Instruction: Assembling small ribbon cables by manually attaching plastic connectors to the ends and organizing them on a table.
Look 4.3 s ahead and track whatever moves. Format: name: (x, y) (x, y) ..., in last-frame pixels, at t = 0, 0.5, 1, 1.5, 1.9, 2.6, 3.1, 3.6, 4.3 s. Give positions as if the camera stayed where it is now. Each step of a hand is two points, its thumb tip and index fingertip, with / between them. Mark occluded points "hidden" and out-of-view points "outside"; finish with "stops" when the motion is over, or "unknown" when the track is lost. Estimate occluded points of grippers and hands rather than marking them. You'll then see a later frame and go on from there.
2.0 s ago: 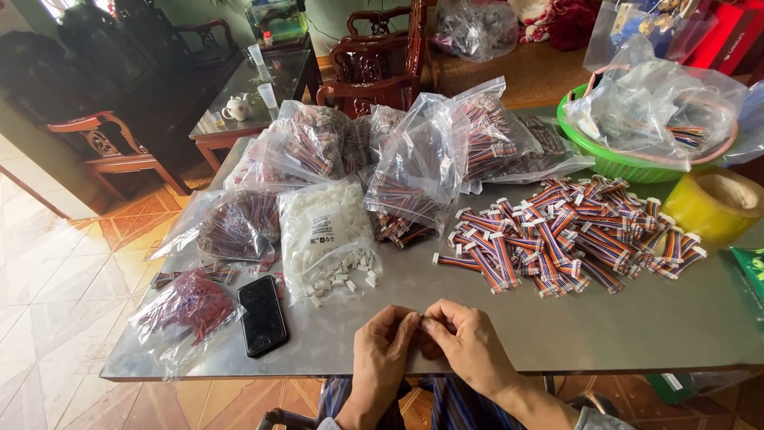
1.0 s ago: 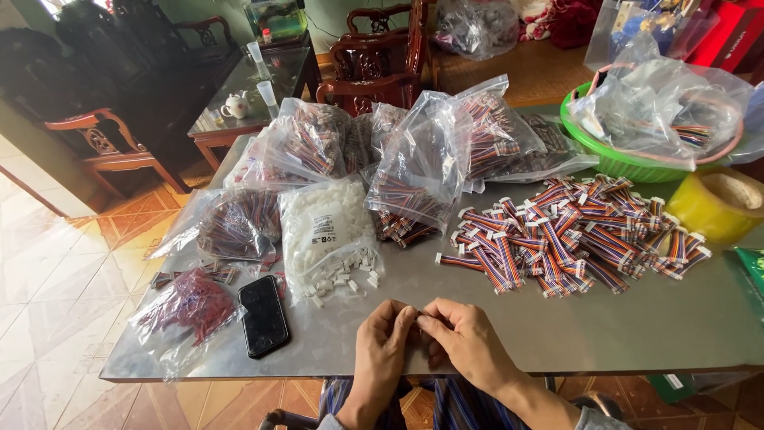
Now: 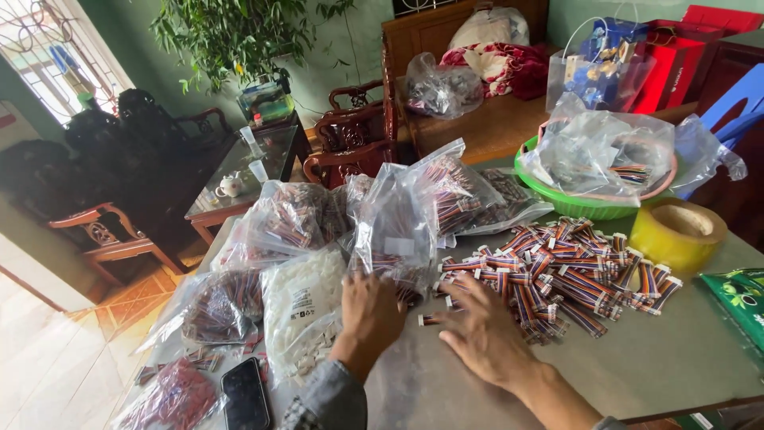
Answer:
clear zip bag of cables: (394, 229) (397, 231) (386, 226) (380, 221) stops
multicolored ribbon cable: hidden hidden hidden hidden (432, 317) (418, 366) (409, 400) outside (406, 404)
left hand: (404, 300)/(387, 295) (380, 253)/(377, 256) (366, 227)/(371, 248) (453, 363)/(438, 350) (427, 375)/(414, 340) (416, 399)/(418, 401) outside (402, 410)/(404, 413) (392, 393)/(393, 401)
right hand: (439, 332)/(432, 326) (435, 330)/(450, 291) (436, 331)/(449, 296) (456, 312)/(449, 301) (427, 340)/(439, 315) (408, 391)/(408, 395) (400, 412)/(404, 417) (393, 425)/outside (397, 410)/(396, 413)

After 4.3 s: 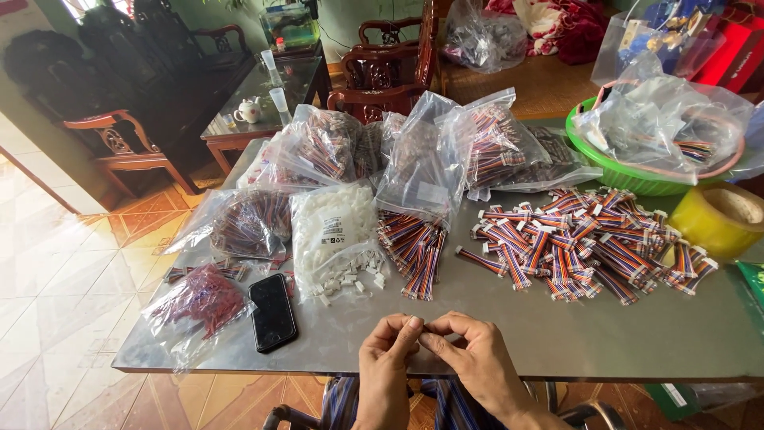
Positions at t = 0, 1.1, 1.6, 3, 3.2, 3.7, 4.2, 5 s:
multicolored ribbon cable: (430, 332) (450, 319) (447, 322) (448, 327) (448, 329) (452, 329) (448, 325) (443, 327)
small white plastic connector: hidden (393, 303) (410, 314) (423, 325) (425, 327) (427, 328) (423, 324) (421, 321)
left hand: (417, 320)/(417, 328) (396, 307)/(398, 309) (407, 314)/(417, 303) (419, 321)/(427, 315) (421, 328)/(428, 317) (423, 330)/(431, 321) (420, 326)/(428, 317) (416, 316)/(423, 333)
right hand: (420, 336)/(418, 339) (436, 320)/(443, 335) (435, 323)/(428, 327) (434, 329)/(434, 344) (437, 330)/(437, 345) (438, 330)/(442, 343) (435, 329)/(437, 340) (423, 333)/(425, 341)

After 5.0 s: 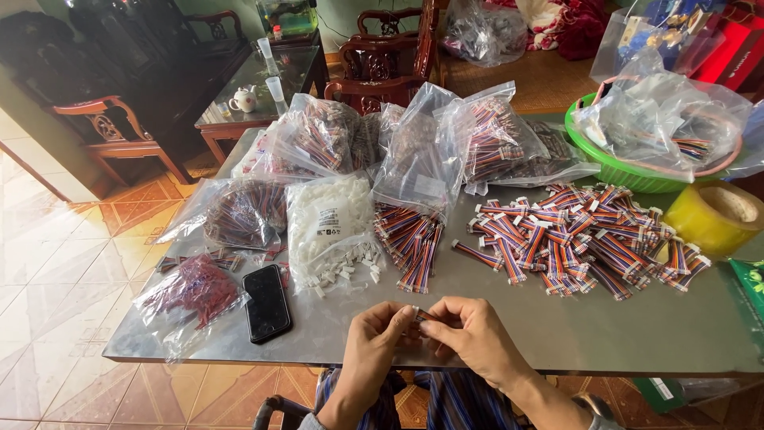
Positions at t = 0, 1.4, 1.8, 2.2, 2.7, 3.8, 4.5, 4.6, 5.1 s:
multicolored ribbon cable: (439, 319) (434, 322) (432, 316) (429, 318) (428, 317) (430, 333) (429, 326) (430, 325) (452, 310)
small white plastic connector: (418, 313) (418, 314) hidden hidden hidden (428, 316) (433, 303) (434, 301) (438, 292)
left hand: (413, 308)/(420, 325) (414, 307)/(411, 327) (418, 310)/(417, 327) (415, 306)/(413, 325) (410, 302)/(409, 320) (424, 312)/(431, 318) (420, 306)/(424, 317) (421, 306)/(425, 319) (427, 296)/(429, 310)
right hand: (420, 324)/(421, 333) (421, 327)/(423, 335) (422, 320)/(420, 330) (418, 320)/(417, 333) (415, 319)/(418, 337) (429, 330)/(437, 347) (428, 323)/(427, 332) (429, 323)/(431, 334) (445, 304)/(445, 319)

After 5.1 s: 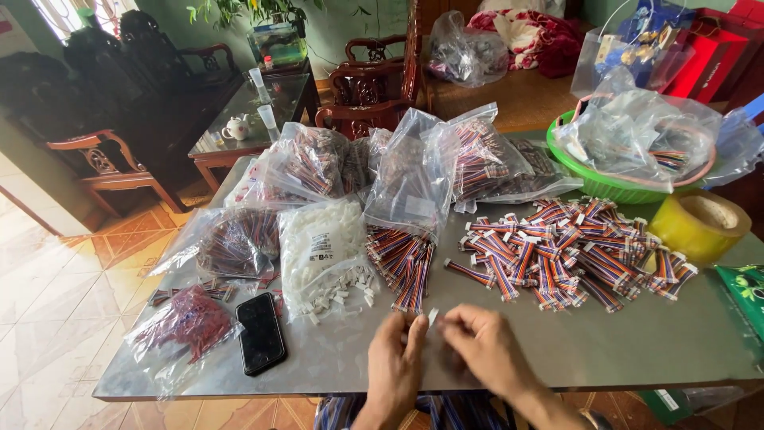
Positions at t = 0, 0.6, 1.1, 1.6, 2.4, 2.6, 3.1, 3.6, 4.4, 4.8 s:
multicolored ribbon cable: (446, 332) (515, 295) stops
multicolored ribbon cable: hidden (411, 278) (425, 317) (425, 360) (421, 339) (442, 321) (444, 325) (439, 331) (437, 337) (440, 341)
small white plastic connector: (432, 315) (490, 283) stops
small white plastic connector: hidden hidden hidden hidden hidden hidden (376, 298) (407, 327) (412, 333) (416, 338)
left hand: (422, 319)/(425, 333) (397, 294)/(402, 284) (422, 349)/(406, 308) (417, 348)/(415, 334) (413, 325)/(412, 342) (371, 307)/(382, 298) (377, 303)/(373, 300) (400, 326)/(403, 322) (407, 330)/(416, 324) (412, 342)/(420, 327)
right hand: (440, 326)/(441, 342) (454, 322)/(460, 311) (416, 344)/(414, 342) (414, 350)/(415, 354) (416, 339)/(411, 346) (434, 325)/(431, 332) (433, 327)/(434, 338) (429, 332)/(423, 336) (424, 340)/(423, 349) (430, 341)/(434, 358)

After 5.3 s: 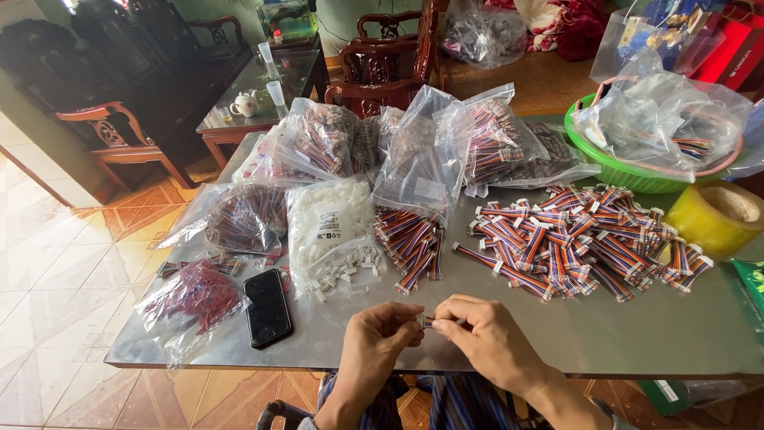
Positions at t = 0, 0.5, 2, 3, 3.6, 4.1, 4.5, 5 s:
multicolored ribbon cable: (445, 322) (447, 323) (436, 323) (437, 320) (510, 289) stops
multicolored ribbon cable: hidden hidden hidden hidden (406, 259) (432, 289) (433, 324) (432, 340)
small white plastic connector: (421, 320) (421, 319) hidden hidden (486, 269) stops
left hand: (419, 324)/(425, 314) (419, 322)/(426, 311) (422, 317)/(425, 330) (421, 310)/(421, 330) (398, 288)/(401, 261) (431, 323)/(415, 282) (425, 322)/(420, 299) (430, 318)/(424, 320)
right hand: (434, 324)/(438, 335) (429, 330)/(437, 338) (426, 324)/(424, 334) (426, 323)/(427, 335) (455, 297)/(456, 298) (423, 314)/(421, 315) (424, 316)/(428, 321) (422, 330)/(418, 334)

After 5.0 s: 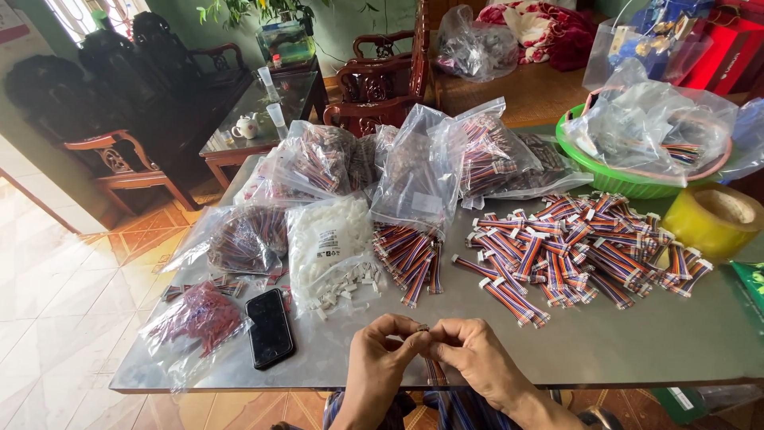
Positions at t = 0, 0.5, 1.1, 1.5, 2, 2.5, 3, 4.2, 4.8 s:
multicolored ribbon cable: (433, 356) (429, 332) (442, 323) (443, 325) (442, 330) (443, 330) (448, 335) (443, 337) (440, 337)
small white plastic connector: hidden hidden hidden (390, 302) (416, 322) (419, 327) stops
left hand: (429, 334)/(424, 336) (416, 318)/(412, 332) (372, 282)/(369, 285) (392, 308)/(395, 299) (411, 320)/(418, 313) (414, 325)/(421, 320) (420, 338)/(426, 326) (418, 336)/(424, 327) (416, 328)/(424, 327)
right hand: (422, 346)/(419, 351) (419, 335)/(415, 334) (435, 323)/(433, 333) (432, 325)/(436, 339) (429, 331)/(426, 338) (431, 331)/(430, 342) (436, 338)/(442, 355) (427, 342)/(433, 354) (424, 342)/(427, 353)

